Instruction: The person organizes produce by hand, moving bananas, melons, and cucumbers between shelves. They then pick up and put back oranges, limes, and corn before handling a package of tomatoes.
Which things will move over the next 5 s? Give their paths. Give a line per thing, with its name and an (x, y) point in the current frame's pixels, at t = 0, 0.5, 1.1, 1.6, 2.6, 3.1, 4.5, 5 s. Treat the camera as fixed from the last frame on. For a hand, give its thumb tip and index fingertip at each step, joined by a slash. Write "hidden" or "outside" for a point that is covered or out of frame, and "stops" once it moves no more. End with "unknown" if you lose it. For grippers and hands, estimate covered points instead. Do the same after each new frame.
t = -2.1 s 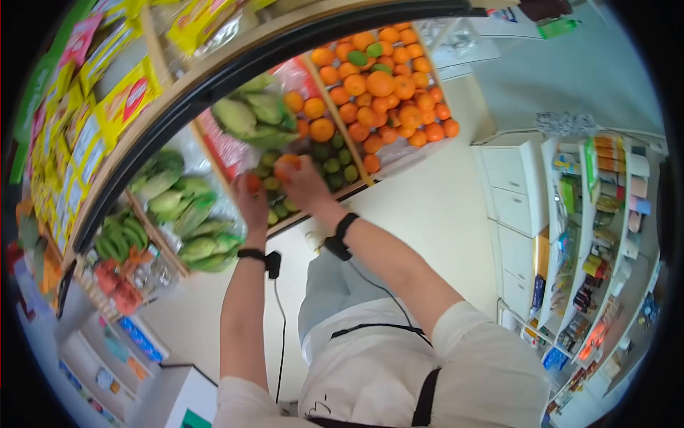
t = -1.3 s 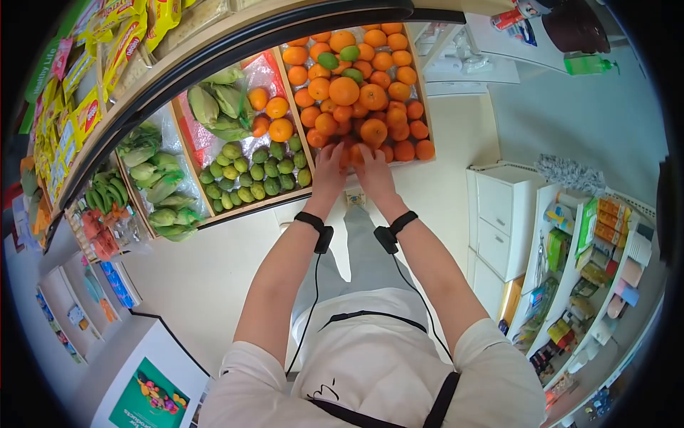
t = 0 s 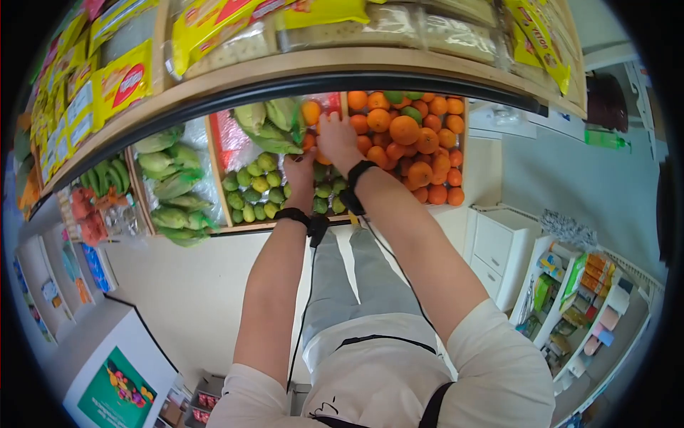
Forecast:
orange: (332, 114) (333, 152) (453, 124) (448, 122) stops
orange: (307, 142) (303, 146) (421, 123) (440, 110) stops
orange: (324, 155) (324, 155) (324, 155) (324, 155) (328, 163) (331, 168) (393, 187) (391, 187)
orange: (310, 112) (310, 112) (310, 112) (310, 112) (357, 150) (384, 174) (435, 191) (435, 191)
left hand: (313, 147)/(298, 149) (313, 146)/(301, 147) (440, 141)/(428, 113) (450, 139)/(460, 120) (337, 157)/(322, 136) (347, 180)/(329, 160) (393, 209)/(395, 191) (345, 232)/(339, 213)
right hand: (322, 135)/(323, 118) (334, 163)/(342, 139) (456, 133)/(468, 120) (459, 144)/(460, 128) (326, 130)/(324, 123) (390, 190)/(403, 168) (440, 202)/(448, 189) (385, 211)/(383, 192)

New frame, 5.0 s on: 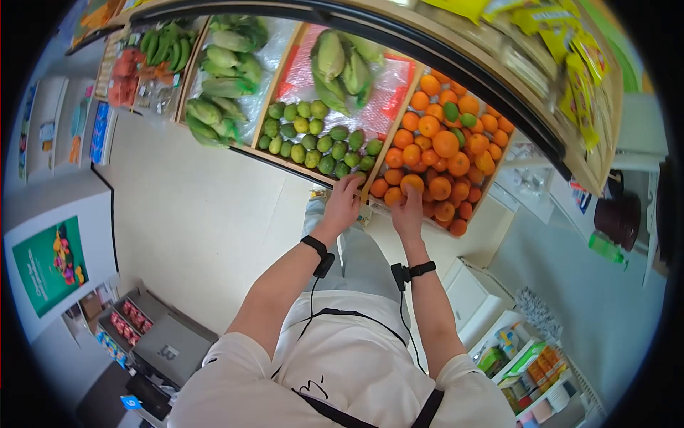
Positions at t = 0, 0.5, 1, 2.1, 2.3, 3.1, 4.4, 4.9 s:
orange: hidden hidden (246, 8) hidden hidden (300, 91) (457, 165) (462, 162)
left hand: (357, 199)/(361, 179) (305, 200)/(301, 180) (254, 171)/(253, 153) (260, 22)/(260, 11) (284, 6)/outside (276, 81)/(275, 73) (444, 213)/(437, 203) (373, 234)/(368, 224)
right hand: (398, 201)/(404, 184) (350, 166)/(356, 147) (342, 114)/(358, 106) (278, 38)/(283, 22) (265, 65)/(269, 43) (281, 119)/(296, 92) (471, 197)/(483, 184) (469, 205)/(483, 190)

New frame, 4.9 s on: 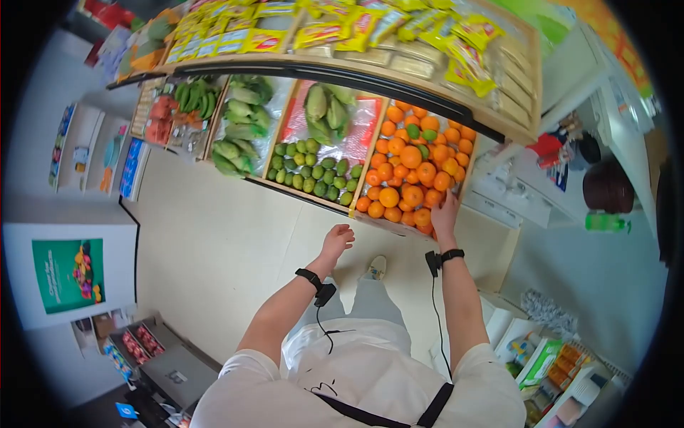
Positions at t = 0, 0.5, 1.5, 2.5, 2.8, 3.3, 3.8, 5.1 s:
bunch of corn in green husks: (327, 111) (327, 111) (327, 111) (327, 111) (327, 111) (324, 110) (328, 109) (281, 98)
left hand: (352, 232)/(350, 227) (278, 211)/(281, 207) (234, 179)/(240, 178) (253, 155)/(258, 157) (275, 148)/(280, 153) (299, 96)/(306, 100) (297, 93)/(307, 95) (250, 109)/(254, 111)
right hand: (437, 202)/(448, 188) (370, 217)/(379, 198) (313, 152)/(333, 147) (328, 134)/(332, 129) (322, 121)/(322, 124) (322, 122)/(321, 124) (330, 129)/(332, 129) (280, 125)/(283, 119)

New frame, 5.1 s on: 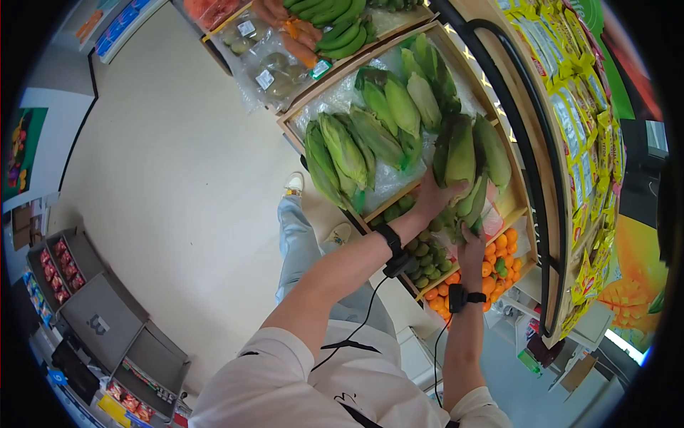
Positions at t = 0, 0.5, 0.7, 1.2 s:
bunch of corn in green husks: (467, 166) (408, 124) (393, 118) (378, 122)
left hand: (464, 185)/(442, 160) (417, 141)/(387, 134) (403, 138)/(369, 134) (381, 160)/(357, 148)
right hand: (464, 225)/(466, 213) (436, 182)/(435, 170) (423, 174)/(420, 163) (414, 162)/(411, 153)

